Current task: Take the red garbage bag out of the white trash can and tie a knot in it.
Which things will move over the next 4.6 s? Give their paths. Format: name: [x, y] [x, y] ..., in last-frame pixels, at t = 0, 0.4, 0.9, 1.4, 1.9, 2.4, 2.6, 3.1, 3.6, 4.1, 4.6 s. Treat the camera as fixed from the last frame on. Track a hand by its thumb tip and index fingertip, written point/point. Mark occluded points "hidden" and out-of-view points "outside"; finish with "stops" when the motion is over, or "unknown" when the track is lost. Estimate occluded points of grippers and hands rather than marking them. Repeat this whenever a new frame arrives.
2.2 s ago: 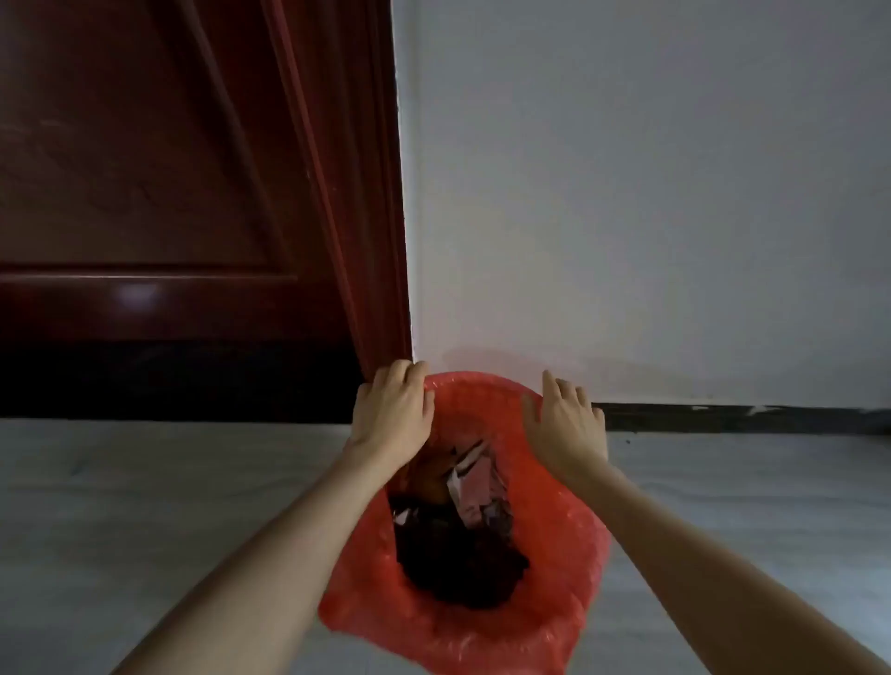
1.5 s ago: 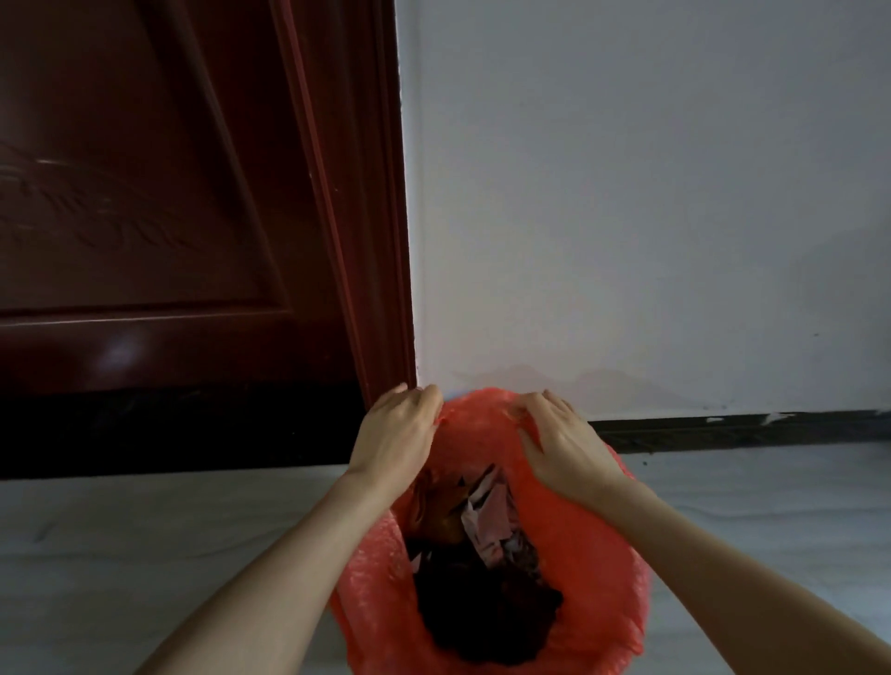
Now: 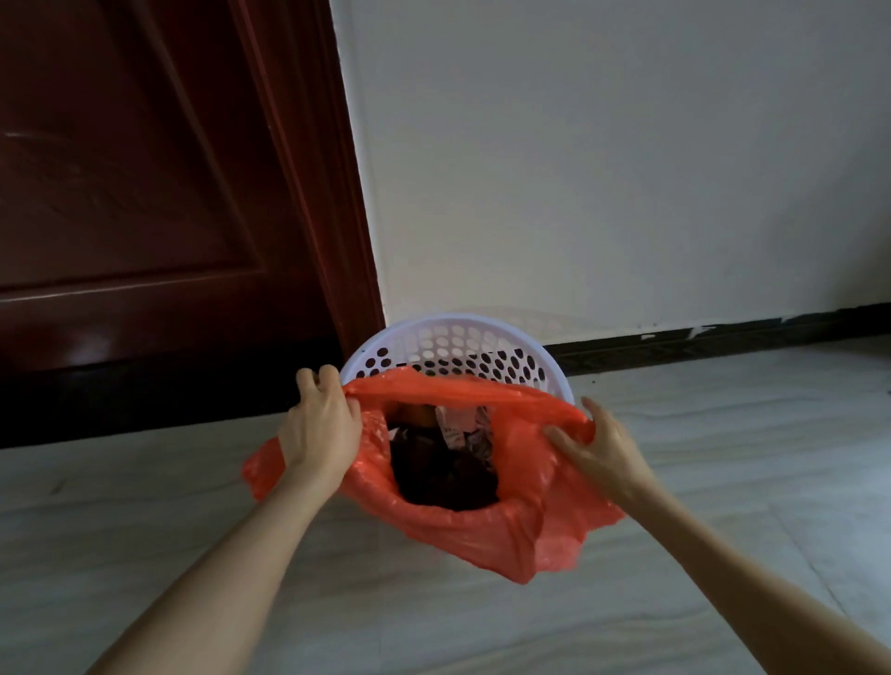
red garbage bag: [445, 470] [454, 435] [444, 446] [445, 426] [447, 416] [447, 398] [447, 397] [433, 436] [410, 450] [428, 434] [426, 449]
left hand: [344, 392]/[329, 388] [374, 405]/[350, 383] [394, 489]/[400, 463] [373, 403]/[373, 410] [394, 400]/[395, 393] [382, 366]/[393, 351] [359, 359]/[361, 345] [317, 389]/[325, 386] [299, 399]/[307, 396] [320, 412]/[327, 407] [353, 429]/[372, 388]
right hand: [545, 429]/[568, 410] [523, 362]/[533, 352] [525, 467]/[499, 445] [525, 394]/[513, 394] [495, 378]/[494, 393] [503, 319]/[488, 316] [523, 323]/[519, 336] [534, 351]/[521, 347] [475, 478]/[472, 401] [495, 401]/[465, 392] [467, 439]/[421, 449]

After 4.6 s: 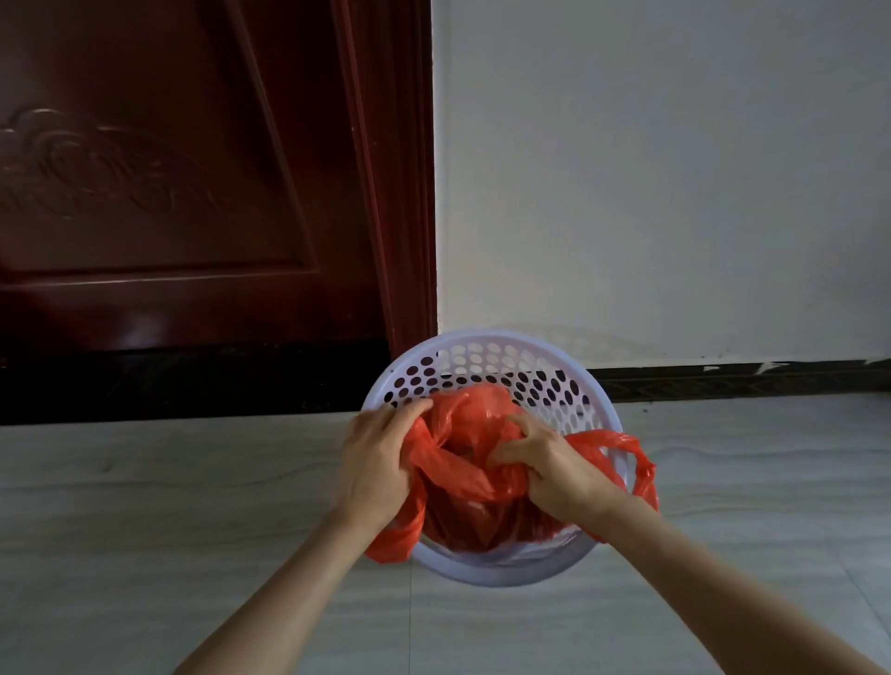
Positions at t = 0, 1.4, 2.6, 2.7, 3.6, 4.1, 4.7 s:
red garbage bag: [480, 470] [490, 388] [142, 519] [136, 516] [90, 443] [140, 461] [236, 447]
left hand: [406, 441]/[429, 400] [386, 321]/[401, 302] outside outside outside [23, 358]/outside [162, 432]/[149, 365]
right hand: [524, 464]/[475, 469] [572, 319]/[546, 282] [262, 375]/[247, 353] [277, 358]/[280, 352] [152, 107]/[155, 98] [178, 273]/[235, 158] [246, 329]/[310, 271]

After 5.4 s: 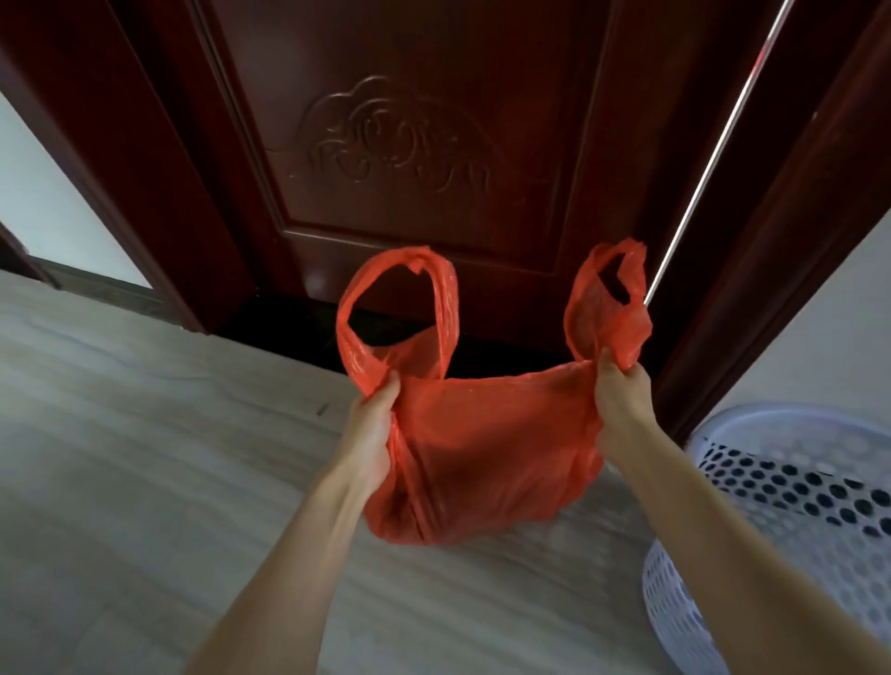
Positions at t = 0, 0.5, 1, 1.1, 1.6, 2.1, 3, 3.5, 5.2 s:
red garbage bag: [484, 448] [493, 492] [503, 496] [493, 499] [501, 513] [506, 538] [513, 541] [506, 541] [523, 541]
left hand: [401, 373]/[411, 370] [410, 368]/[427, 378] [411, 390]/[419, 408] [421, 405]/[430, 411] [437, 392]/[452, 400] [460, 417]/[486, 432] [474, 442]/[479, 438] [503, 469]/[496, 448] [481, 448]/[485, 451]
right hand: [601, 345]/[586, 349] [574, 421]/[563, 414] [573, 398]/[551, 391] [569, 381]/[551, 382] [542, 422]/[523, 422] [544, 406]/[540, 422] [515, 446]/[509, 445] [513, 435]/[517, 421] [523, 455]/[504, 457]

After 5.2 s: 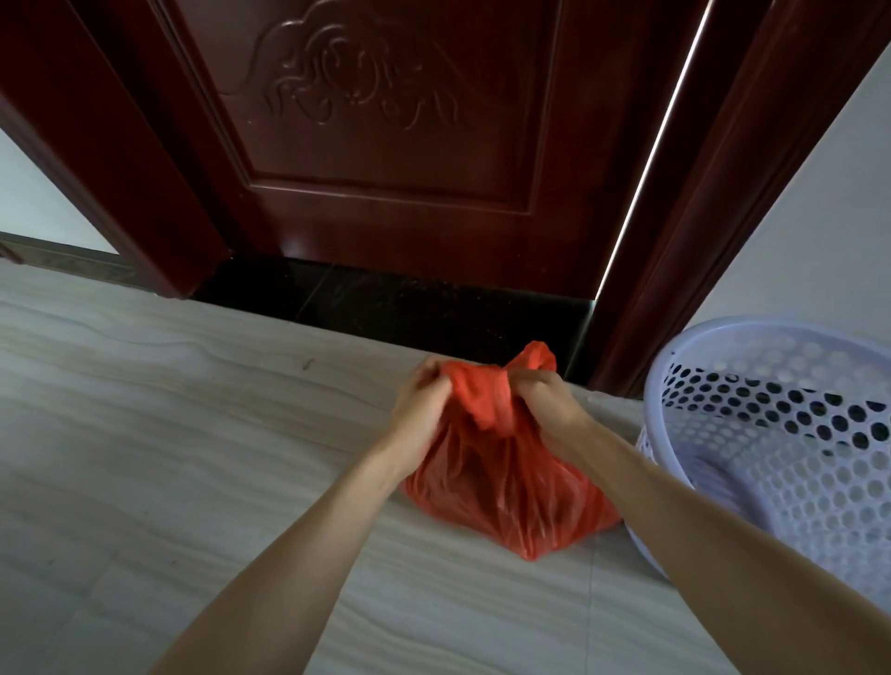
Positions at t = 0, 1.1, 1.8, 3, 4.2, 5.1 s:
red garbage bag: [504, 459] [476, 475] [462, 464] [480, 501] [445, 422] [458, 457]
left hand: [461, 377]/[463, 378] [357, 396]/[379, 399] [374, 407]/[385, 401] [478, 395]/[465, 416] [389, 356]/[403, 351] [454, 411]/[453, 386]
right hand: [503, 383]/[483, 386] [541, 387]/[533, 385] [528, 395]/[504, 388] [517, 361]/[504, 365] [509, 413]/[486, 417] [453, 360]/[444, 317]

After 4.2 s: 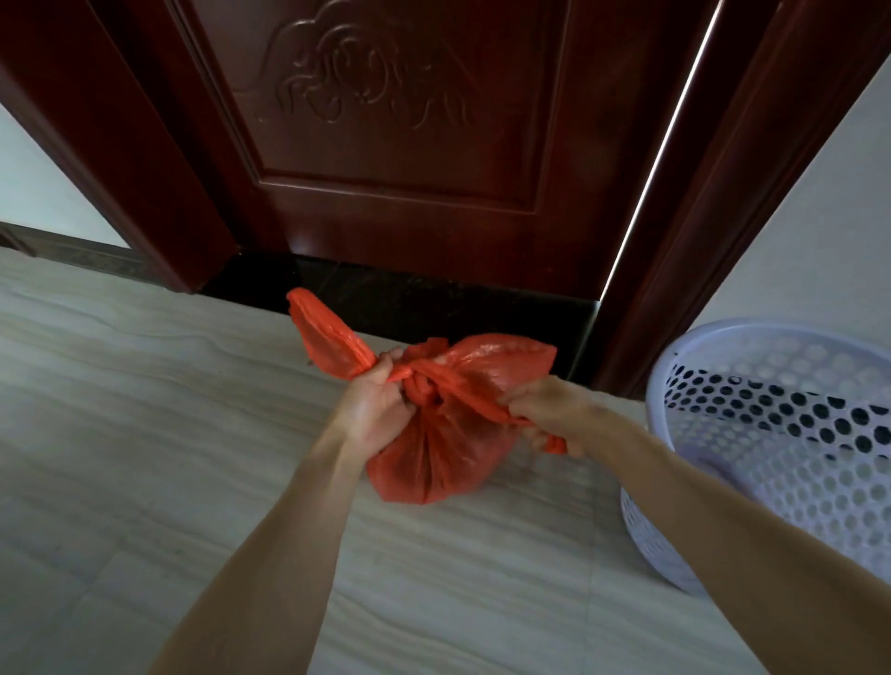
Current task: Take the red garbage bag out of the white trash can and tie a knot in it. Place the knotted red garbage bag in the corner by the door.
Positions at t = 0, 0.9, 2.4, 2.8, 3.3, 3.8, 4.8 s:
red garbage bag: [448, 418] [461, 452] [448, 467] [424, 508] [395, 471] [260, 404] hidden
left hand: [394, 352]/[408, 347] [457, 408]/[457, 383] [449, 428]/[435, 399] [397, 452]/[392, 439] [341, 479]/[345, 472] [167, 495]/[165, 440] unknown
right hand: [512, 410]/[488, 414] [457, 356]/[449, 314] [542, 356]/[525, 350] [550, 378]/[542, 370] [508, 419]/[484, 408] [320, 351]/[266, 359] unknown

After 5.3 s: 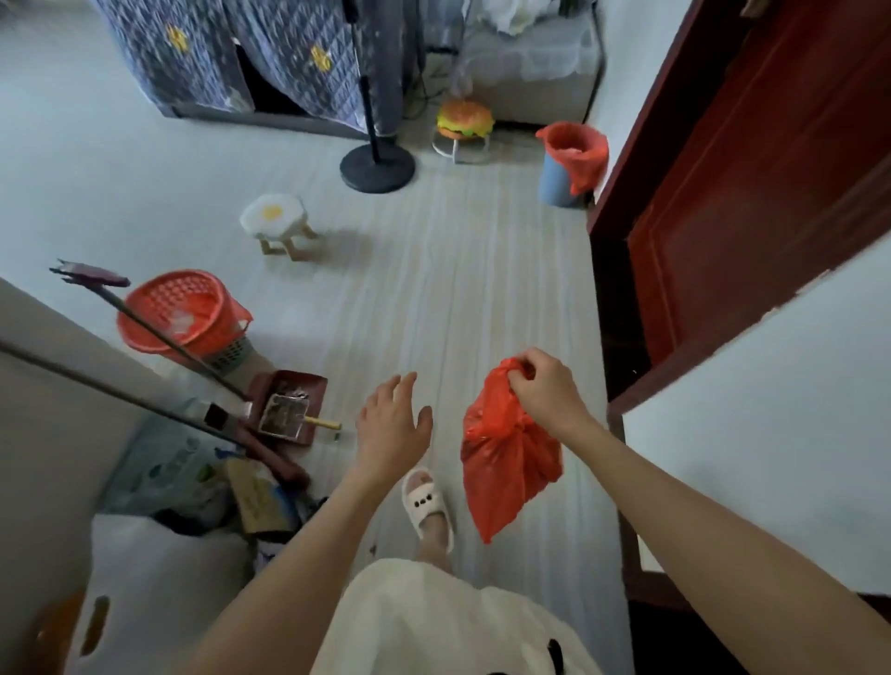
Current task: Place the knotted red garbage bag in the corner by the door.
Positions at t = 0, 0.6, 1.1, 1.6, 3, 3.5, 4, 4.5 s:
red garbage bag: [507, 451] [350, 177] [228, 75] [73, 34] outside outside outside outside
left hand: [426, 404]/[408, 369] [304, 169]/[292, 158] [170, 77]/[154, 73] [3, 22]/outside outside outside outside outside
right hand: [511, 368]/[504, 367] [360, 126]/[361, 133] [217, 36]/[220, 44] outside outside outside outside outside

